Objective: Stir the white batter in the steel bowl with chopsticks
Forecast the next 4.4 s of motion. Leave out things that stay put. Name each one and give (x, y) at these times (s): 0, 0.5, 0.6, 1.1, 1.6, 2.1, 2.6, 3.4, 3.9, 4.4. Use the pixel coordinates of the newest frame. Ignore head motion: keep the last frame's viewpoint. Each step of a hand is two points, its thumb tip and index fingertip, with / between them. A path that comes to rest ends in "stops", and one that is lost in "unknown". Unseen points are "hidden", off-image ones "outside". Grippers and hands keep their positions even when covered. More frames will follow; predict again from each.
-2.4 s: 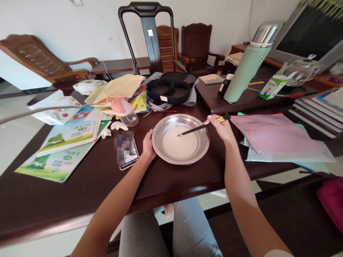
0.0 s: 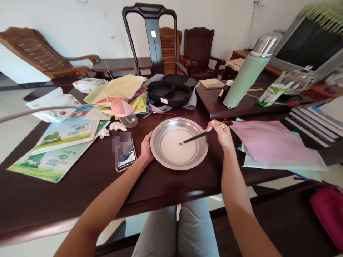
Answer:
black chopsticks with gold bands: (206, 133) (204, 136) (198, 136) (203, 131) (208, 133) (200, 137) (200, 133) (202, 132) (210, 131) (209, 134)
right hand: (210, 121)/(206, 132) (207, 124)/(205, 134) (203, 127)/(201, 134) (206, 123)/(203, 131) (210, 121)/(207, 131) (205, 125)/(202, 134) (204, 125)/(202, 132) (206, 124)/(204, 131) (213, 120)/(210, 130) (213, 120)/(210, 132)

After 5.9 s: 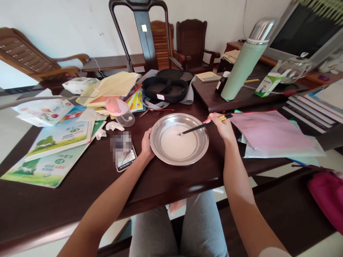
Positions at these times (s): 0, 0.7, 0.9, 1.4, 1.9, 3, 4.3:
black chopsticks with gold bands: (207, 124) (200, 127) (208, 129) (200, 130) (204, 125) (199, 130) (207, 124)
right hand: (209, 114)/(206, 124) (204, 118)/(201, 126) (210, 114)/(207, 126) (204, 118)/(203, 127) (207, 115)/(204, 124) (203, 119)/(202, 128) (209, 114)/(206, 123)

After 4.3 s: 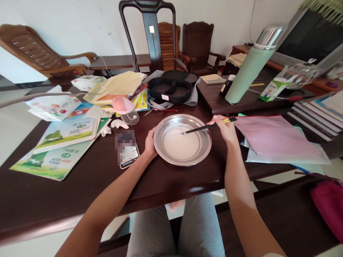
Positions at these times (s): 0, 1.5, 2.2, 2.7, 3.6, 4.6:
black chopsticks with gold bands: (210, 126) (205, 127) (200, 132) (209, 126) (212, 130) (203, 128)
right hand: (213, 116)/(209, 125) (209, 119)/(207, 128) (206, 122)/(204, 130) (211, 117)/(209, 126) (213, 116)/(211, 127) (207, 121)/(205, 128)

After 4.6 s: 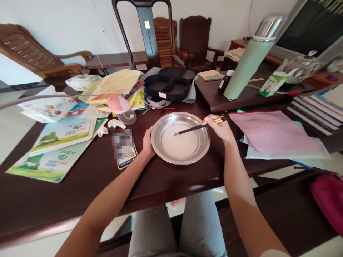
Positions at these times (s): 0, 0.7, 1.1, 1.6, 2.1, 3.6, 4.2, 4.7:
black chopsticks with gold bands: (202, 126) (198, 129) (198, 129) (209, 124) (209, 129) (209, 128) (201, 126) (210, 124)
right hand: (205, 118)/(204, 125) (204, 120)/(202, 128) (204, 119)/(202, 127) (212, 113)/(209, 123) (212, 114)/(209, 125) (212, 113)/(209, 125) (206, 117)/(203, 125) (211, 114)/(208, 124)

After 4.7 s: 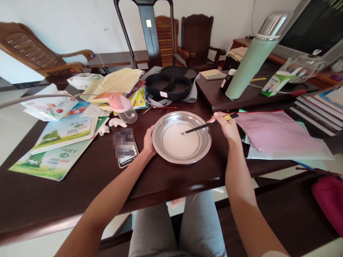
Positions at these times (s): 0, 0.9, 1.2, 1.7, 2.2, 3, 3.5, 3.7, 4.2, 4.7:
black chopsticks with gold bands: (211, 124) (209, 128) (210, 124) (206, 129) (201, 127) (202, 125) (212, 124) (199, 128) (208, 122) (212, 127)
right hand: (212, 113)/(209, 123) (211, 114)/(208, 126) (213, 112)/(209, 123) (209, 116)/(206, 126) (206, 118)/(203, 125) (206, 117)/(204, 125) (214, 112)/(210, 123) (205, 119)/(202, 127) (211, 113)/(208, 122) (215, 111)/(212, 124)

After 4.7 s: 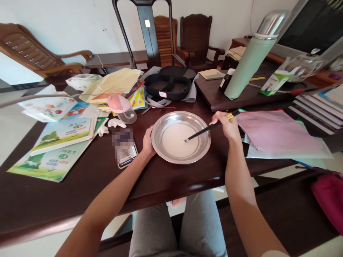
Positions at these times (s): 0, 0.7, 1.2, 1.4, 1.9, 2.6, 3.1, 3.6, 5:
black chopsticks with gold bands: (212, 126) (212, 122) (208, 128) (204, 124) (212, 126) (210, 123) (208, 128) (200, 126) (204, 130)
right hand: (214, 111)/(211, 124) (213, 110)/(211, 122) (210, 114)/(208, 125) (207, 115)/(205, 123) (213, 112)/(210, 123) (212, 112)/(209, 122) (210, 114)/(208, 125) (205, 117)/(203, 125) (207, 116)/(205, 126)

